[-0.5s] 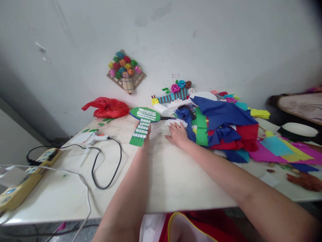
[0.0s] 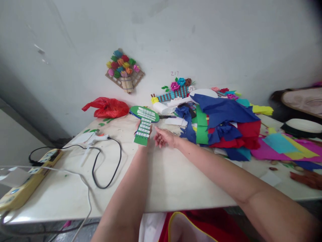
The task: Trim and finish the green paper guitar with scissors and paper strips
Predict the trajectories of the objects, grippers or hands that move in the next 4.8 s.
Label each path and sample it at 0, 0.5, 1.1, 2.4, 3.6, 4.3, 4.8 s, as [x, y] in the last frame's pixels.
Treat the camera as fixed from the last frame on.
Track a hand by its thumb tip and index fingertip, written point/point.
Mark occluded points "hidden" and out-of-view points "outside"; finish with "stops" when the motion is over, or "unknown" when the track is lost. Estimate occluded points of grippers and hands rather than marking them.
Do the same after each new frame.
green and blue paper guitar: hidden [138, 120] [145, 123] [148, 123] [143, 119] [147, 119] [149, 120]
right hand: [156, 127]/[155, 140] [154, 128]/[149, 139] [158, 128]/[155, 136] [160, 131]/[155, 134] [149, 123]/[146, 127] [153, 125]/[152, 129] [164, 122]/[164, 122]

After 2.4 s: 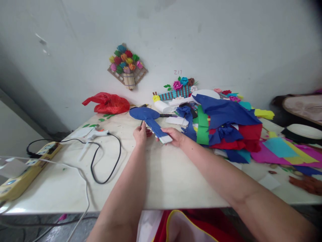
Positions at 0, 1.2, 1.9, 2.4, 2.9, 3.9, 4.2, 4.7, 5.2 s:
green and blue paper guitar: [149, 121] [145, 116] [148, 116] stops
black-handled scissors: [148, 132] hidden [133, 129] stops
ragged blue crepe paper piece: [187, 120] [187, 120] [187, 120] [187, 120] [196, 119] [195, 120] [191, 122] [190, 121] [196, 117]
right hand: [161, 130]/[155, 132] [150, 120]/[147, 125] [154, 123]/[152, 127] [165, 120]/[164, 121] [188, 122]/[186, 122] [181, 117]/[178, 116] [180, 121]/[180, 121] [180, 124]/[180, 123] [165, 128]/[168, 129]

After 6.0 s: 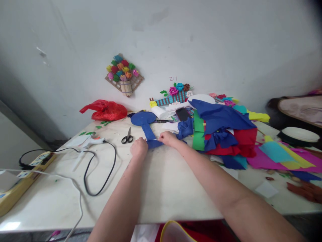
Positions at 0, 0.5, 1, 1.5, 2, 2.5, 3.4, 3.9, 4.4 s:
ragged blue crepe paper piece: [184, 130] [184, 130] [184, 130] [185, 131] [185, 132] [185, 132] [186, 131] [169, 125] [178, 124]
left hand: [145, 140]/[144, 142] [144, 141]/[143, 143] [145, 141]/[143, 142] [146, 142]/[145, 138] [146, 142]/[145, 138] [141, 140]/[142, 134] [150, 138]/[147, 135] [161, 134]/[158, 129] unknown
right hand: [158, 140]/[160, 141] [158, 139]/[159, 140] [158, 139]/[159, 139] [159, 139]/[156, 138] [154, 145]/[155, 140] [154, 145]/[155, 140] [163, 134]/[163, 135] [173, 119]/[172, 119] [181, 106]/[181, 100]

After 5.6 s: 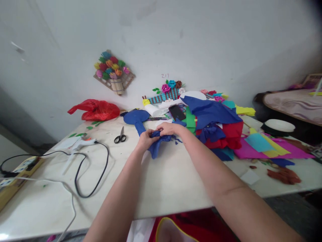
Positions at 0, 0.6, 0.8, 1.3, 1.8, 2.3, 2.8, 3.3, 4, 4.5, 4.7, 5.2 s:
ragged blue crepe paper piece: [159, 140] [153, 130] [155, 131] [160, 134] [160, 134] [160, 131] [147, 133] [154, 135] [153, 131] [154, 129] [154, 129] [158, 132]
left hand: [160, 137]/[157, 134] [144, 126]/[142, 129] [143, 126]/[142, 130] [150, 128]/[148, 134] [153, 133]/[150, 136] [152, 133]/[149, 136] [142, 130]/[142, 124] [141, 131]/[143, 130] [129, 125]/[143, 128] [136, 126]/[141, 131] [142, 129]/[140, 134] [144, 129]/[144, 133]
right hand: [160, 134]/[155, 134] [157, 120]/[165, 124] [159, 119]/[165, 124] [160, 122]/[160, 123] [161, 116]/[162, 119] [158, 119]/[160, 122] [152, 143]/[149, 143] [151, 117]/[151, 120] [152, 122]/[155, 123] [155, 118]/[158, 121] [157, 117]/[159, 121] [160, 115]/[160, 120]

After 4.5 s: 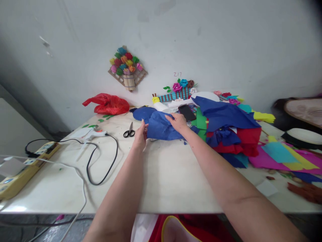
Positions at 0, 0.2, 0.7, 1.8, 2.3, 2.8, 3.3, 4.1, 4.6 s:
ragged blue crepe paper piece: [163, 127] [164, 127] [168, 130] [164, 147] [164, 146] [162, 144] [163, 144] [165, 141] [165, 145]
left hand: [146, 122]/[150, 128] [152, 125]/[149, 131] [153, 126]/[153, 129] [152, 146]/[145, 145] [151, 142]/[145, 142] [157, 129]/[156, 132] [157, 131]/[158, 130] [156, 133]/[152, 136] [150, 137]/[147, 140]
right hand: [165, 116]/[168, 120] [167, 115]/[169, 120] [171, 113]/[170, 118] [167, 137]/[170, 136] [166, 133]/[169, 133] [149, 129]/[152, 131] [159, 129]/[157, 129] [161, 129]/[157, 121] [159, 140]/[158, 135]

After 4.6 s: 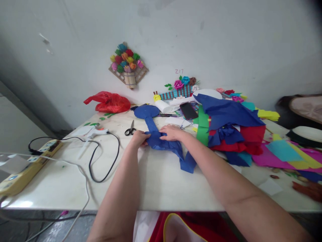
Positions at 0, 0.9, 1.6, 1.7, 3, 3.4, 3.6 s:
left hand: [151, 136]/[148, 138] [155, 137]/[149, 139] [150, 134]/[147, 137] [150, 134]/[147, 136] [149, 135]/[146, 136] [154, 130]/[144, 128] [154, 131]/[144, 127]
right hand: [160, 138]/[160, 133] [159, 133]/[163, 135] [160, 131]/[161, 132] [160, 131]/[161, 132] [160, 135]/[156, 134] stops

